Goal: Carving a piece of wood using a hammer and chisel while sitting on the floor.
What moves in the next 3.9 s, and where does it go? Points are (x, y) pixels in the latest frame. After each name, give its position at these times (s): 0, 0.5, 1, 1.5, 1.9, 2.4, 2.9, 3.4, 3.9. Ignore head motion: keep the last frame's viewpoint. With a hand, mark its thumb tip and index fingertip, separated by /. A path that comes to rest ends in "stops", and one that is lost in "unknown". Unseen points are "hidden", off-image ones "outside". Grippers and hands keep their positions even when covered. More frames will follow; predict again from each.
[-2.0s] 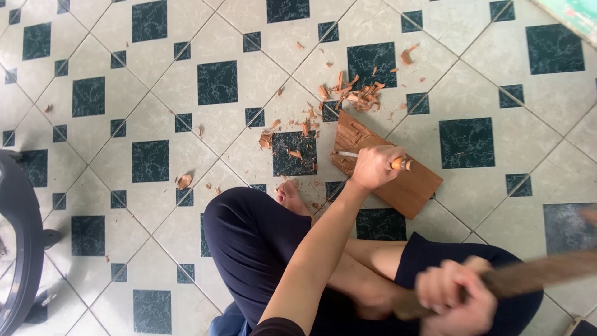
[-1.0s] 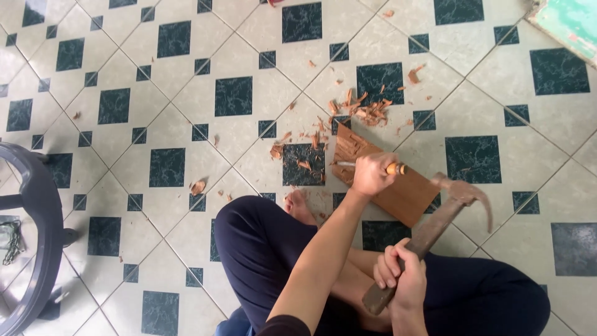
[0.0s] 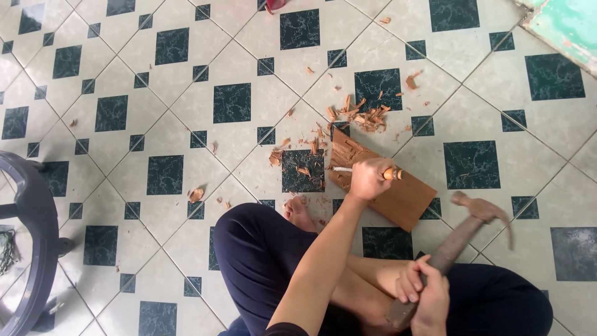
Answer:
claw hammer with wooden handle: (451, 249) (485, 270) (572, 324) (454, 257) (419, 258) (447, 191) (447, 190) (447, 191) (457, 194)
chisel with orange handle: (368, 172) (399, 185) (395, 184) (389, 183) (389, 182) (387, 183) (333, 160) (314, 166) (333, 182)
reddish-brown wooden board: (381, 181) (381, 181) (381, 181) (381, 181) (381, 181) (401, 187) (402, 186) (399, 186) (406, 183)
left hand: (388, 177)/(391, 171) (423, 192)/(421, 188) (416, 191)/(416, 188) (410, 190)/(411, 185) (411, 192)/(411, 186) (414, 189)/(404, 188) (356, 155)/(345, 164) (344, 159)/(338, 160) (359, 176)/(345, 176)
right hand: (422, 263)/(419, 267) (449, 283)/(446, 283) (528, 310)/(522, 312) (426, 273)/(422, 274) (396, 268)/(394, 274) (426, 193)/(421, 205) (428, 193)/(422, 201) (428, 194)/(422, 201) (435, 195)/(428, 204)

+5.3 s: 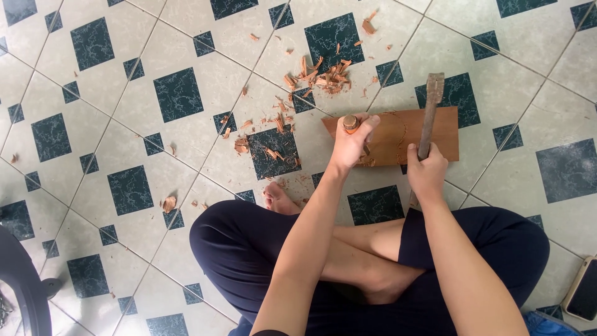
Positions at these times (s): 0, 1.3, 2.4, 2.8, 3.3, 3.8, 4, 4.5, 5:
claw hammer with wooden handle: (426, 133) (495, 170) (512, 223) (470, 231) (450, 225) (517, 250) (443, 224) (520, 257) (430, 227)
chisel with orange handle: (355, 133) (383, 133) (399, 151) (400, 151) (399, 150) (395, 152) (392, 149) stops
reddish-brown wooden board: (399, 137) (387, 147) stops
left hand: (378, 116)/(366, 139) (409, 124)/(390, 139) (427, 151)/(422, 151) (427, 153)/(421, 156) (430, 152)/(423, 155) (423, 154)/(416, 157) (417, 154)/(419, 150) (415, 153)/(410, 156) (417, 153)/(408, 155)
right hand: (416, 142)/(416, 158) (451, 192)/(451, 196) (468, 246)/(465, 252) (438, 239)/(436, 250) (422, 237)/(423, 244) (471, 256)/(475, 262) (421, 235)/(420, 245) (479, 258)/(481, 262) (409, 237)/(408, 244)

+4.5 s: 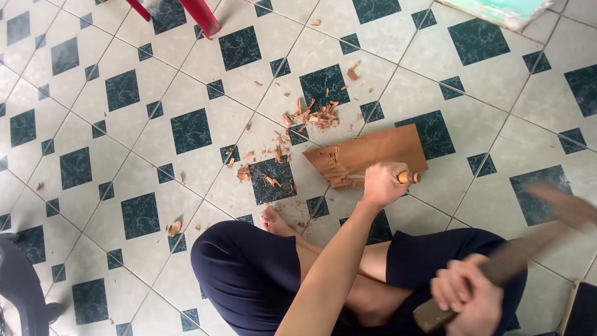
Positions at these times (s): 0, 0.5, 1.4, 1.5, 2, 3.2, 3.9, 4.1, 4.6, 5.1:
claw hammer with wooden handle: (504, 264) (423, 244) (449, 247) (517, 266) (419, 240) (472, 253) (423, 243) (428, 238) (410, 238) (487, 249)
chisel with orange handle: (384, 177) (382, 176) (380, 178) (379, 178) (376, 180) (361, 171) (371, 174) (368, 173) (364, 174) (362, 174)
left hand: (406, 179)/(402, 182) (407, 179)/(400, 181) (401, 179)/(395, 181) (400, 180)/(394, 182) (400, 183)/(393, 185) (384, 154)/(376, 171) (392, 174)/(392, 171) (388, 173)/(389, 170) (387, 175)/(384, 174) (383, 174)/(383, 173)
right hand: (469, 269)/(470, 272) (405, 254)/(404, 261) (426, 258)/(425, 258) (476, 269)/(476, 275) (401, 248)/(399, 256) (447, 257)/(444, 262) (401, 254)/(402, 263) (403, 251)/(401, 260) (393, 251)/(391, 255) (452, 253)/(448, 261)

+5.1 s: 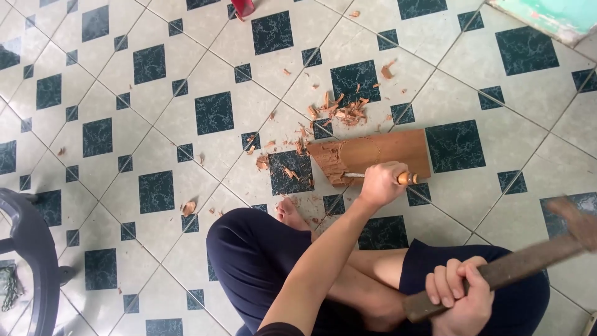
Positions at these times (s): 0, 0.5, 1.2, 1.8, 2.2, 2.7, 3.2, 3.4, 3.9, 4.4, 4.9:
claw hammer with wooden handle: (508, 269) (459, 250) (485, 252) stops
chisel with orange handle: (381, 176) (379, 182) (378, 197) (311, 153) (318, 165) (389, 181) (413, 204) stops
reddish-brown wooden board: (373, 158) (373, 158) (373, 158) (374, 170) (388, 175) (394, 168) stops
left hand: (402, 179)/(402, 177) (400, 185)/(396, 185) (394, 211)/(393, 211) (332, 141)/(327, 118) (350, 154)/(330, 147) (419, 182)/(419, 179) (446, 208)/(430, 214) (444, 207)/(428, 211) (445, 208)/(428, 214) stops
right hand: (469, 267)/(465, 275) (434, 254)/(433, 257) (462, 250)/(457, 254) (458, 250)/(456, 255) (461, 247)/(457, 252) stops

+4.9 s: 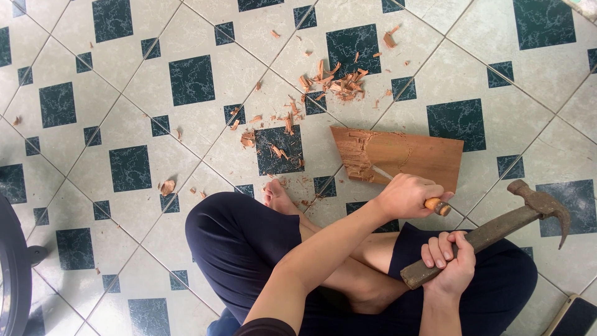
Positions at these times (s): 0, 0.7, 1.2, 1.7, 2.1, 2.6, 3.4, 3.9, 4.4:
claw hammer with wooden handle: (480, 238) (480, 238) (499, 252) (461, 250) (480, 255) (509, 265) (471, 256) (473, 251) (442, 241)
chisel with orange handle: (411, 189) (410, 186) (409, 168) (412, 169) (410, 167) (406, 166) (398, 162) (395, 159) (393, 164)
left hand: (446, 195)/(427, 200) (444, 194)/(424, 199) (435, 174)/(432, 172) (434, 177)/(436, 173) (437, 177)/(432, 174) (428, 175)/(426, 174) (422, 170)/(418, 169) (419, 167)/(415, 167) (414, 169)/(413, 168)
right hand: (460, 234)/(455, 239) (459, 234)/(454, 239) (464, 254)/(459, 260) (434, 257)/(430, 265) (442, 261)/(445, 269) (472, 269)/(474, 273) (437, 253)/(441, 261) (442, 253)/(443, 256) (418, 243)/(417, 245)

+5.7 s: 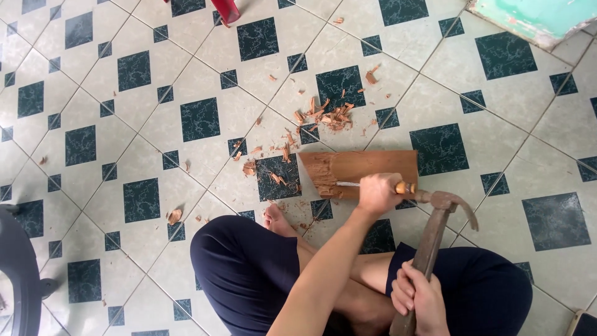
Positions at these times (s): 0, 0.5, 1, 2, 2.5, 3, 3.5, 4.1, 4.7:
claw hammer with wooden handle: (424, 259) (462, 250) (454, 245) (418, 251) (423, 253) (496, 253) (421, 240) (408, 249) (416, 241)
chisel with orange handle: (377, 187) (375, 183) (372, 181) (367, 182) (364, 181) (362, 182) (360, 182) (353, 181) (352, 182)
left hand: (399, 188)/(395, 187) (397, 184)/(394, 184) (393, 182)/(389, 183) (389, 185)/(383, 184) (383, 182)/(381, 182) (383, 182)/(378, 183) (381, 180)/(377, 182) (373, 180)/(369, 181) (372, 182)/(368, 182)
right hand: (408, 267)/(404, 268) (437, 260)/(434, 260) (432, 250)/(427, 258) (403, 256)/(399, 258) (409, 260)/(405, 259) (463, 259)/(460, 262) (406, 245)/(403, 247) (394, 252)/(393, 267) (395, 248)/(398, 263)

